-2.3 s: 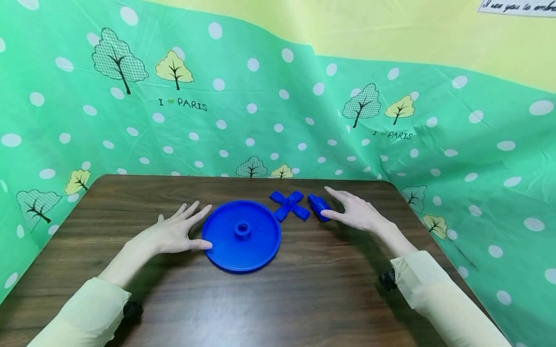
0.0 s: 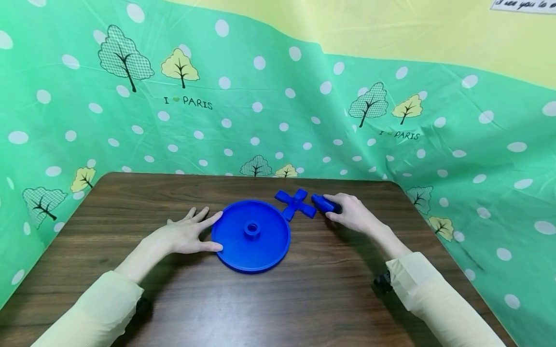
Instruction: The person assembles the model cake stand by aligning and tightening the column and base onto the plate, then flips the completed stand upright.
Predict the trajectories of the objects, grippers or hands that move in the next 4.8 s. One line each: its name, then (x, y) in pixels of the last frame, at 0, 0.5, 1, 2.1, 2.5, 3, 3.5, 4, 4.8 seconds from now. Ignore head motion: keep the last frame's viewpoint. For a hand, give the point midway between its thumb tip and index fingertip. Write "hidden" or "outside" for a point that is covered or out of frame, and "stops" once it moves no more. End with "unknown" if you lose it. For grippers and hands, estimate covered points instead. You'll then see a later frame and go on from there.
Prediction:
blue cylindrical column: (324, 204) (328, 194) (322, 185) (293, 184) (283, 188) (271, 197) (260, 215) (256, 219) (253, 221)
right hand: (334, 205) (338, 193) (332, 184) (303, 181) (292, 183) (279, 195) (266, 209) (256, 213) (258, 213)

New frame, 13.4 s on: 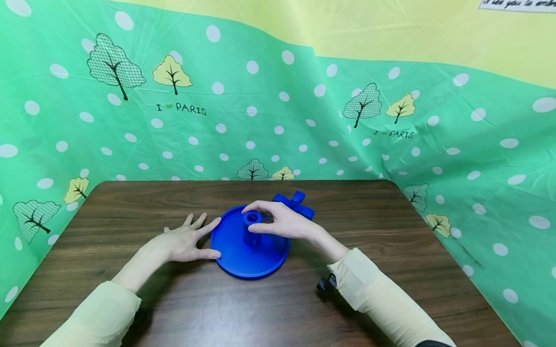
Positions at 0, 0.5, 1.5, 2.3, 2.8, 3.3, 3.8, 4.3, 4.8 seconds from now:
right hand: (254, 221) (254, 222) (275, 202) (306, 194) (312, 203) (310, 212) (312, 212) (311, 205) (311, 199)

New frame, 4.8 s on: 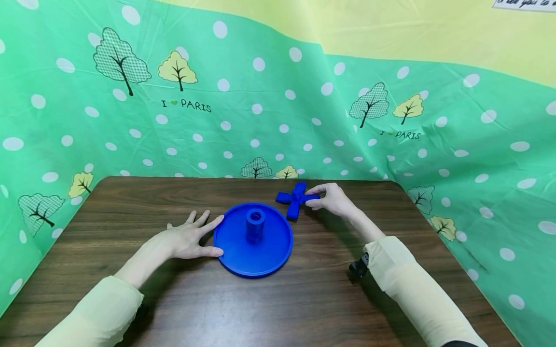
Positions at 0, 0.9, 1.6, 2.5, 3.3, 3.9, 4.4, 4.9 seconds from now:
blue cross-shaped base: (296, 200) (292, 184) (271, 188) (253, 205) (255, 204) (256, 208) stops
right hand: (315, 199) (312, 185) (293, 187) (277, 202) (281, 205) (280, 211) (281, 210) (283, 216)

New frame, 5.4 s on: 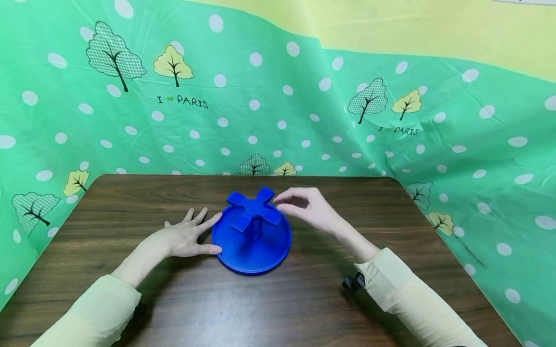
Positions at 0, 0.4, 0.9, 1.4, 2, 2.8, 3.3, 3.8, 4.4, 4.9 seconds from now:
right hand: (284, 205) (278, 190) (276, 195) (286, 205) (288, 201) (274, 198) (285, 211) (288, 199) (273, 196) (286, 208)

